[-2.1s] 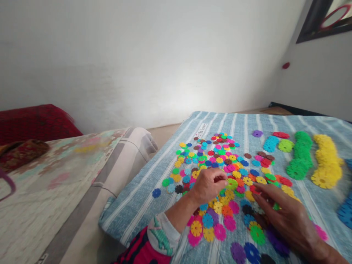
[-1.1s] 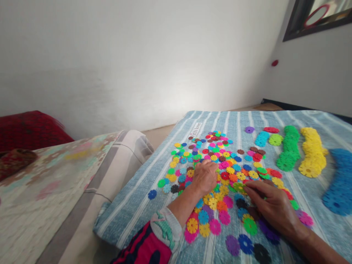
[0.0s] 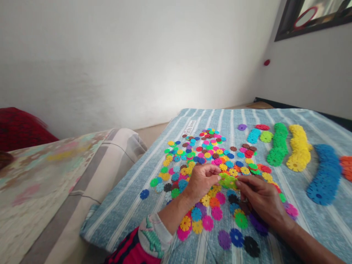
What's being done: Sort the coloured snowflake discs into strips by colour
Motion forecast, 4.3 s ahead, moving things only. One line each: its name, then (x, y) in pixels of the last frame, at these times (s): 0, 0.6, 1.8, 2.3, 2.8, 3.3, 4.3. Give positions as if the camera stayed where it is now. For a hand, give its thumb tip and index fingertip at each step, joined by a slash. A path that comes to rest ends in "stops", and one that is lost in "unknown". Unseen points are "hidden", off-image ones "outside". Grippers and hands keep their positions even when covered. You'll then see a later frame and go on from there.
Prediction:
lime green snowflake disc: (232, 183) (232, 183) (229, 184) (264, 140) stops
lime green snowflake disc: (224, 179) (230, 181) (228, 183) (264, 140) stops
left hand: (221, 178)/(221, 174) (231, 185)/(229, 180) (227, 184)/(230, 182) (219, 176)/(220, 179) (217, 178)/(220, 181) (217, 179)/(219, 183) (205, 167)/(208, 167)
right hand: (237, 183)/(234, 183) (236, 181)/(234, 181) (231, 183)/(231, 186) (267, 139)/(268, 142) (263, 134)/(266, 137) unknown

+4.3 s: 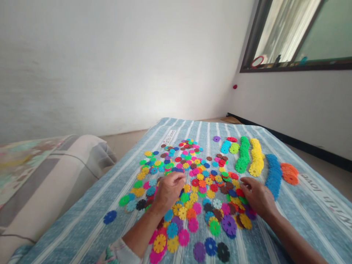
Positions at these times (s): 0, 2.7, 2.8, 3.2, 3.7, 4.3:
left hand: (185, 180)/(187, 180) (139, 169)/(141, 168) (143, 170)/(145, 168) (169, 177)/(170, 169) (188, 191)/(187, 179) (194, 200)/(191, 206)

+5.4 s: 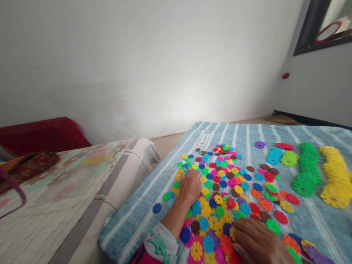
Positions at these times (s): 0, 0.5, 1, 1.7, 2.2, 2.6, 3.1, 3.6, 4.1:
light blue snowflake disc: hidden (201, 175) (199, 173) (230, 165) (272, 154) (273, 159) stops
pile of mixed-colour snowflake discs: (227, 203) (226, 201) (226, 201) (226, 201) (226, 201) (226, 201) (226, 201) (231, 210) (229, 210)
left hand: (199, 180)/(203, 176) (200, 179)/(200, 170) (199, 178)/(199, 166) (224, 162)/(228, 159) (263, 152)/(269, 151) (262, 150)/(266, 152) (242, 190)/(247, 190) (207, 199)/(212, 194) (212, 219)/(215, 205)
right hand: (236, 244)/(232, 236) (241, 240)/(232, 238) (238, 236)/(237, 243) (234, 228)/(238, 240) (227, 214)/(233, 223) (228, 216)/(232, 224) (238, 229)/(241, 241) (254, 217)/(257, 229) (258, 208)/(260, 215)

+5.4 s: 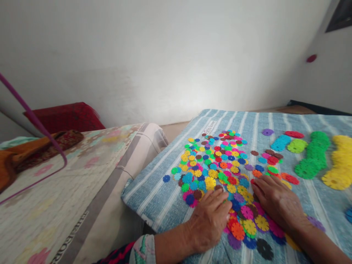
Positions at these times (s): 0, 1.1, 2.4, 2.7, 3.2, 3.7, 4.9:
pile of mixed-colour snowflake discs: (228, 183) (227, 180) (223, 174) (221, 176) (220, 177) hidden (218, 173)
left hand: (231, 218)/(234, 208) (218, 164)/(219, 165) (206, 150)/(209, 150) (206, 150)/(208, 151) (206, 152)/(208, 154) (206, 154)/(208, 157) (206, 155)/(208, 157)
right hand: (255, 186)/(255, 190) (255, 182)/(257, 188) (263, 177)/(260, 172) (266, 178)/(270, 169) (256, 155)/(259, 149) unknown

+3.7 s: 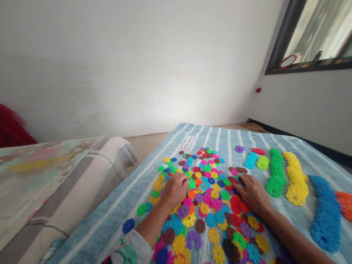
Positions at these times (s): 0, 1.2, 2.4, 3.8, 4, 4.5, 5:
pile of mixed-colour snowflake discs: hidden (201, 205) (202, 215) (203, 218) (203, 219) (203, 216) (203, 215)
left hand: (186, 181)/(189, 183) (187, 181)/(189, 183) (190, 191)/(200, 190) (199, 192)/(191, 183) (207, 201)/(199, 188) (223, 224)/(213, 209) (195, 171)/(195, 167)

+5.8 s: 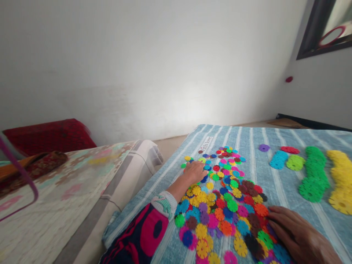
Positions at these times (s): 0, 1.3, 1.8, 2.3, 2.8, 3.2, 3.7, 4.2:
lime green snowflake disc: hidden (201, 159) (258, 163) (298, 159) (296, 159) (293, 163) stops
pile of mixed-colour snowflake discs: (222, 205) (226, 193) (226, 193) (226, 193) (226, 193) (226, 193) (226, 193) (226, 209)
left hand: (208, 171)/(205, 169) (197, 161)/(200, 160) (250, 158)/(256, 158) (289, 160)/(294, 160) (288, 160)/(292, 160) (279, 159)/(281, 161) (213, 157)/(213, 157) (205, 176)/(203, 174)
right hand: (271, 226)/(265, 217) (269, 216)/(263, 215) (268, 214)/(261, 213) (269, 212)/(261, 211) (270, 212)/(261, 210) (270, 211)/(262, 212) (269, 215)/(263, 215) (271, 219)/(265, 217)

